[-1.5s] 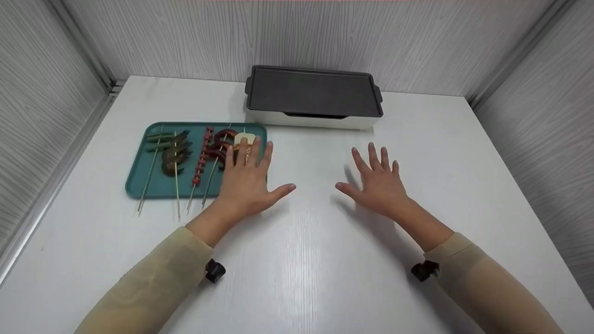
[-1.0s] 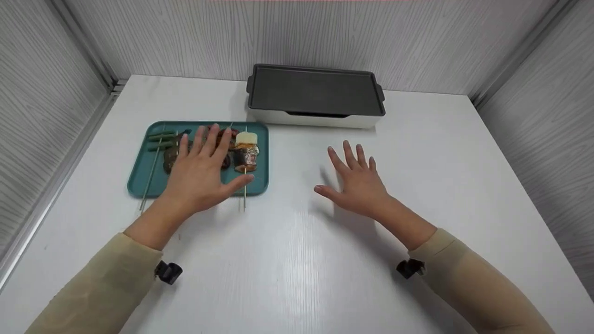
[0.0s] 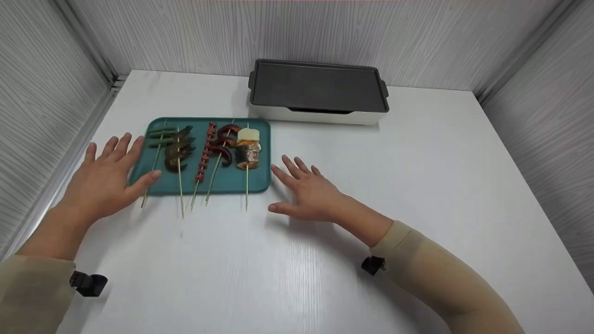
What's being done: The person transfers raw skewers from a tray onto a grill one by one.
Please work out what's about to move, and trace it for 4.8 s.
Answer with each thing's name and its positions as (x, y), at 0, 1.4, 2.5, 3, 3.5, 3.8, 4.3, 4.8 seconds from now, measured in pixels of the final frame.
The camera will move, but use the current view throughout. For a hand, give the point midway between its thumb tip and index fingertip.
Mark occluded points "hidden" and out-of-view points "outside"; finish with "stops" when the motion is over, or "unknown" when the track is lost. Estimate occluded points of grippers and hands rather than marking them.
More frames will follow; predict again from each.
teal tray: (201, 156) (217, 159) (270, 158) stops
fish and tofu skewer: (248, 152) (261, 153) (310, 154) stops
dark red octopus tentacle skewer: (223, 148) (236, 150) (288, 149) stops
small red sausage skewer: (206, 152) (220, 156) (271, 156) stops
green pepper skewer: (162, 137) (175, 143) (227, 141) stops
raw shrimp skewer: (178, 150) (193, 155) (245, 153) stops
left hand: (147, 153) (154, 178) (212, 177) stops

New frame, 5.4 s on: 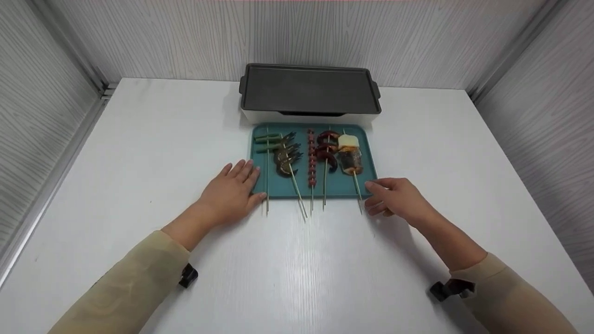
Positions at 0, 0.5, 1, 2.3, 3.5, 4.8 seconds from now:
fish and tofu skewer: (350, 158) (350, 158) (351, 157) (370, 121) (363, 87) (361, 91)
right hand: (365, 179) (358, 184) (356, 187) (376, 161) (364, 114) (368, 127)

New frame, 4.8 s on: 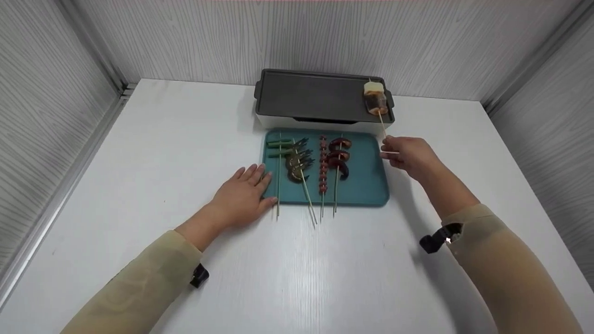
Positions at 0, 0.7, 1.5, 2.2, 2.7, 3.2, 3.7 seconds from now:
dark red octopus tentacle skewer: (339, 159) (339, 159) (339, 159) (343, 159) (355, 130) (354, 94) (352, 89)
right hand: (380, 136) (365, 176) (338, 191) (345, 195) (358, 180) (351, 139) (345, 124)

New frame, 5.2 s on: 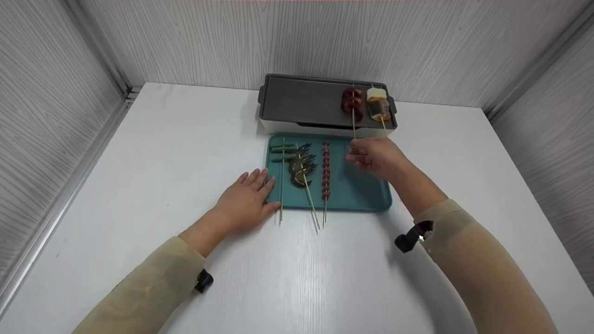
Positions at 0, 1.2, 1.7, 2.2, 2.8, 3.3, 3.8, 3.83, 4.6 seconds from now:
small red sausage skewer: (326, 171) (326, 171) (326, 171) (329, 168) (335, 157) (341, 141) (338, 116) (338, 115) (335, 97)
right hand: (348, 139) (335, 199) (326, 202) (324, 202) (338, 200) (343, 184) (338, 153) (338, 151) (332, 125)

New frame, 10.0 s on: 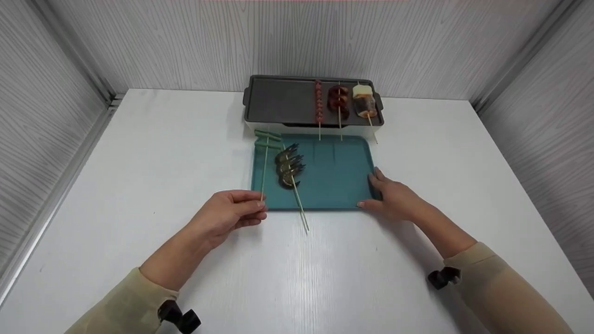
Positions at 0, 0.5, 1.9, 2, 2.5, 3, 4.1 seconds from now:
green pepper skewer: (268, 140) (274, 119) (265, 81) (265, 84) (265, 89) stops
left hand: (260, 198) (263, 185) (263, 123) (263, 124) (262, 125) (258, 131) (278, 190)

